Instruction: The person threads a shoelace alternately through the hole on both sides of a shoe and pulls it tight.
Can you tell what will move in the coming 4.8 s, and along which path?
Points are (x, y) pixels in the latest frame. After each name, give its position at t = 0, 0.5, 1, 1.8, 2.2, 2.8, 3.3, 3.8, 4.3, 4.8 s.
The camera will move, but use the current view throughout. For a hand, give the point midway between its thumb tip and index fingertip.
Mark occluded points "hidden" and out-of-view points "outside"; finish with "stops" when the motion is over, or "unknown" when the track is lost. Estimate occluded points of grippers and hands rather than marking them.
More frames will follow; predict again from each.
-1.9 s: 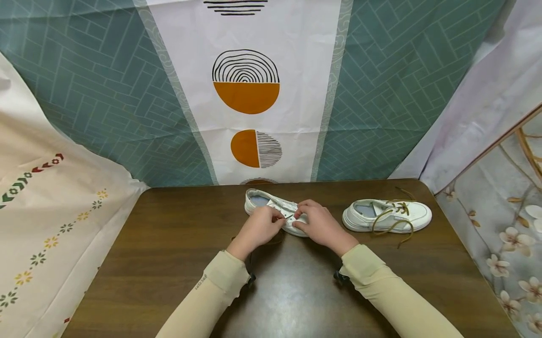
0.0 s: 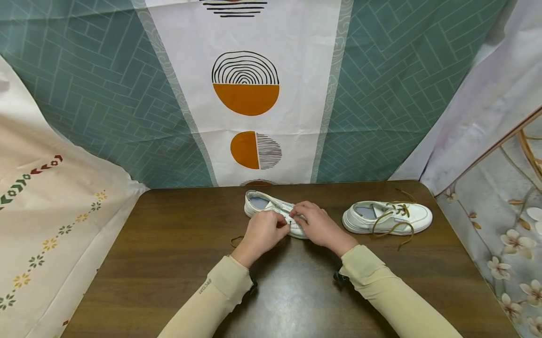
brown shoelace: (287, 224) (289, 223) (292, 217) (287, 225) (284, 229) (286, 235) stops
left hand: (284, 229) (283, 228) (290, 216) (279, 187) (281, 189) (288, 211) (286, 219) (288, 216) stops
right hand: (290, 220) (291, 220) (295, 210) (292, 213) (293, 211) stops

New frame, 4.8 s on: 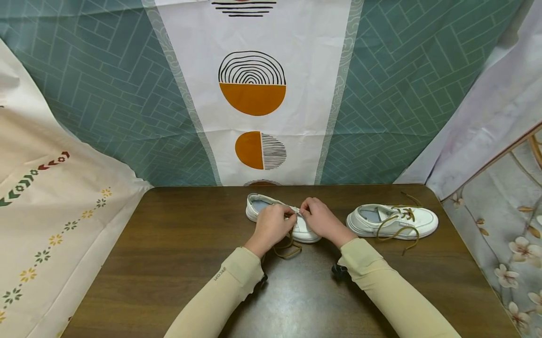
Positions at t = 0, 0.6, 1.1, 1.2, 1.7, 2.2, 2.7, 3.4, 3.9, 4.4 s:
brown shoelace: (291, 239) (294, 235) (295, 235) (295, 233) (301, 226) (300, 229) (299, 226) (303, 228) (286, 228) (288, 224)
left hand: (293, 216) (293, 221) (282, 220) (280, 219) (279, 219) (292, 230) (292, 238) (302, 228) (254, 241) (266, 222)
right hand: (299, 211) (305, 187) (302, 210) (304, 207) (310, 180) (300, 212) (299, 212) (300, 213) (301, 213) (295, 210)

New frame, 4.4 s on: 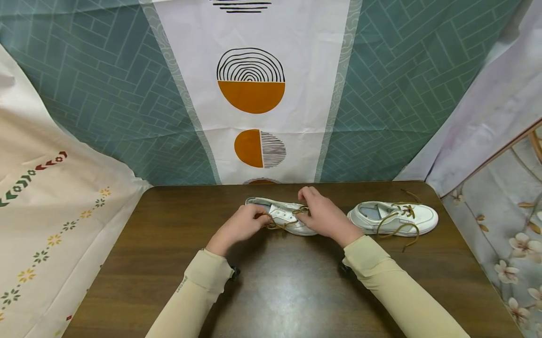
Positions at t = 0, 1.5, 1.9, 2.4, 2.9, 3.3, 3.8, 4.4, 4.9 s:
brown shoelace: (288, 223) (293, 216) (292, 215) (294, 215) (296, 214) (296, 215) (297, 217) (298, 212) (307, 208)
left hand: (266, 221) (288, 217) (287, 213) (287, 213) (288, 217) (288, 218) (289, 219) (285, 220) (283, 222)
right hand: (294, 209) (292, 217) (290, 216) (297, 216) (301, 203) (303, 208) (297, 210) (306, 200) (321, 171)

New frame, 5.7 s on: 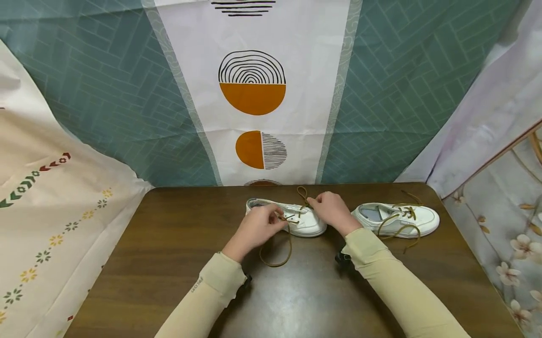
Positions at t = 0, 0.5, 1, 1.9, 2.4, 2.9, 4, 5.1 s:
brown shoelace: (290, 223) (291, 224) (298, 217) (298, 207) (297, 210) (302, 199) (293, 204) (297, 207)
left hand: (282, 219) (273, 224) (240, 206) (283, 188) (295, 182) (238, 162) (272, 209) (295, 203)
right hand: (306, 204) (305, 199) (320, 170) (308, 185) (303, 189) (325, 180) (290, 220) (295, 224)

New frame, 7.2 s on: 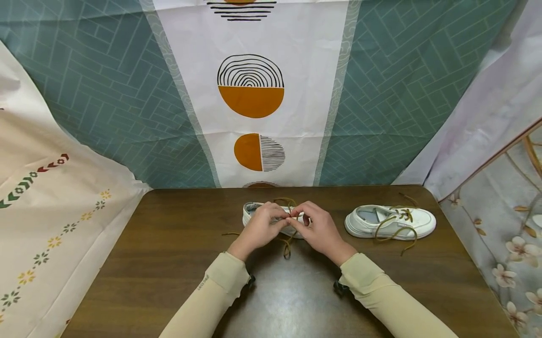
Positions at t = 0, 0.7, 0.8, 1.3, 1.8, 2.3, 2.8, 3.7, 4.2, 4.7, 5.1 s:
brown shoelace: (290, 219) (288, 222) (288, 222) (283, 218) (283, 218) (284, 217) (290, 224) (303, 219) (319, 230) (315, 232) (306, 233)
left hand: (287, 220) (269, 226) (269, 217) (235, 182) (229, 181) (235, 195) (224, 213) (213, 228) (269, 204) (282, 204) (285, 209)
right hand: (289, 217) (296, 217) (296, 217) (296, 217) (296, 217) (278, 238) (282, 249) (342, 147) (325, 159) (308, 180) (297, 197)

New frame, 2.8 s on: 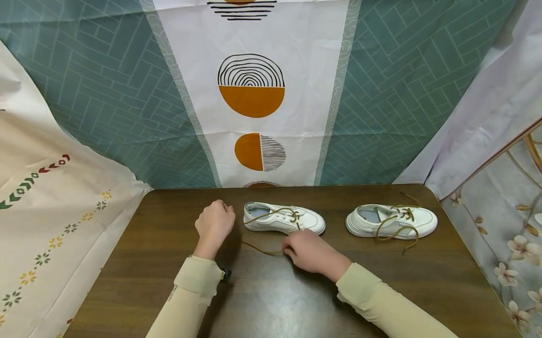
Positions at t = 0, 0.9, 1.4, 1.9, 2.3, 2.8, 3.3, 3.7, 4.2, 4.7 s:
brown shoelace: (291, 223) (304, 218) (320, 229) (316, 232) (307, 233) (305, 233) stops
left hand: (225, 213) (214, 228) (270, 203) (283, 204) (286, 209) (289, 211) stops
right hand: (283, 248) (343, 147) (325, 158) (309, 179) (298, 197) (299, 205) (297, 207) (293, 209) stops

